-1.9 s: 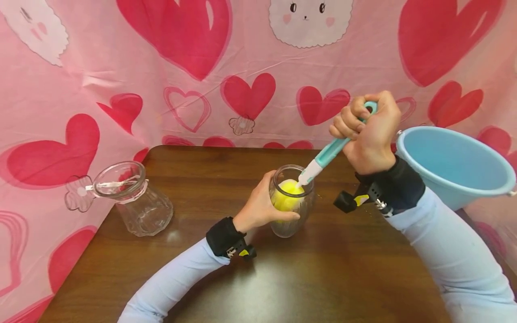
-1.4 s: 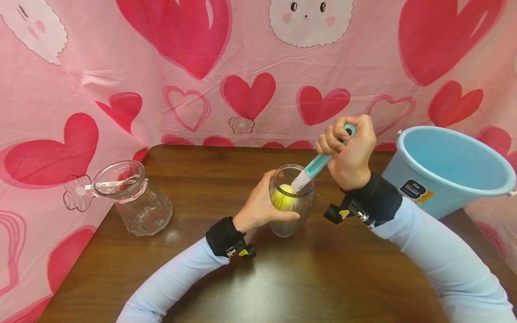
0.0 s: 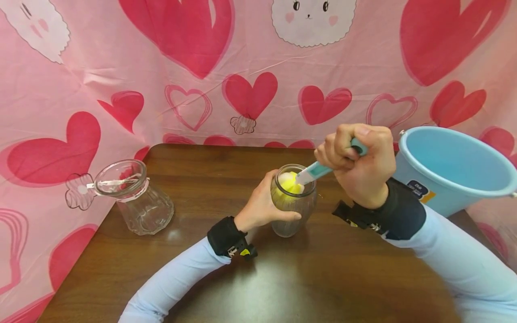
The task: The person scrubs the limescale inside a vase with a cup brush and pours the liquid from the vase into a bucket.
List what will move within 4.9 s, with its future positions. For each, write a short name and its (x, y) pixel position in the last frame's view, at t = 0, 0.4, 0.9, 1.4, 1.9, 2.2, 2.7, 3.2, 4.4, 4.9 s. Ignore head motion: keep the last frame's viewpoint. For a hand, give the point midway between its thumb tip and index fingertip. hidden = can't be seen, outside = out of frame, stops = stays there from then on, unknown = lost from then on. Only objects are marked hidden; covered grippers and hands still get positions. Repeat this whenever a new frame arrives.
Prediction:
cup brush with yellow sponge and teal handle: (313, 172) (304, 184) (296, 189) (299, 187) (306, 173) (303, 176) (298, 178) (307, 178) hidden hidden
right hand: (356, 146) (332, 165) (305, 170) (311, 165) (322, 148) (308, 149) (296, 149) (323, 140) unknown

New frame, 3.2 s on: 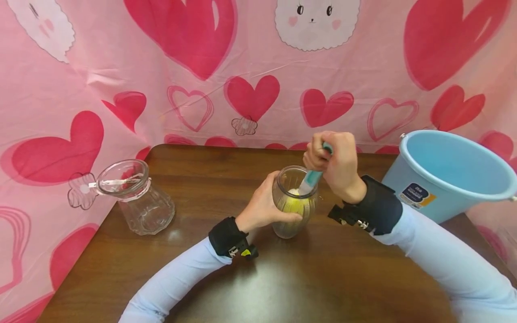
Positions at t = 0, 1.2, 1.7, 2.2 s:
cup brush with yellow sponge and teal handle: (311, 180) hidden hidden (414, 166)

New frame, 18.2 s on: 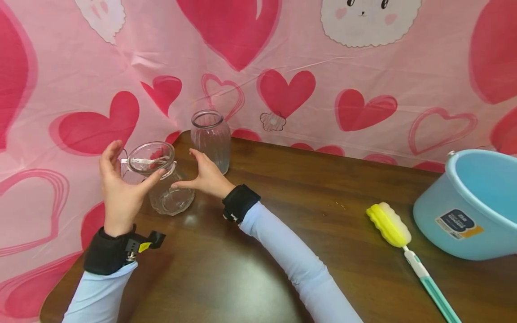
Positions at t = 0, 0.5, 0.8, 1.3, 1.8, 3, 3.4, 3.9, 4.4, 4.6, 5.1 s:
wide-mouthed glass vase with ribbon: (164, 181) (163, 181) (163, 181) (163, 181) (165, 186) (255, 188) (300, 192) (316, 208) (316, 212) stops
left hand: (138, 156) (140, 166) (155, 165) (160, 164) (165, 170) (258, 177) (305, 184) (322, 200) (322, 206) stops
right hand: (180, 167) (172, 182) (168, 187) (170, 188) (173, 195) (257, 205) (299, 207) (315, 214) (315, 218) (326, 223) (388, 236)

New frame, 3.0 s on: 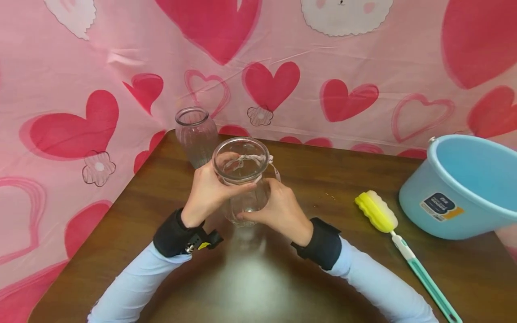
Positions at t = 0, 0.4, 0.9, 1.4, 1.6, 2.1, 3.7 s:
cup brush with yellow sponge and teal handle: (406, 252) (406, 252) (406, 252) (406, 252) (406, 252) (406, 252) (415, 231)
wide-mouthed glass vase with ribbon: (244, 183) (290, 185) (306, 200) (307, 204) stops
left hand: (246, 172) (294, 176) (312, 191) (312, 198) stops
right hand: (247, 201) (289, 200) (306, 206) (306, 211) (317, 214) (377, 223) (454, 261)

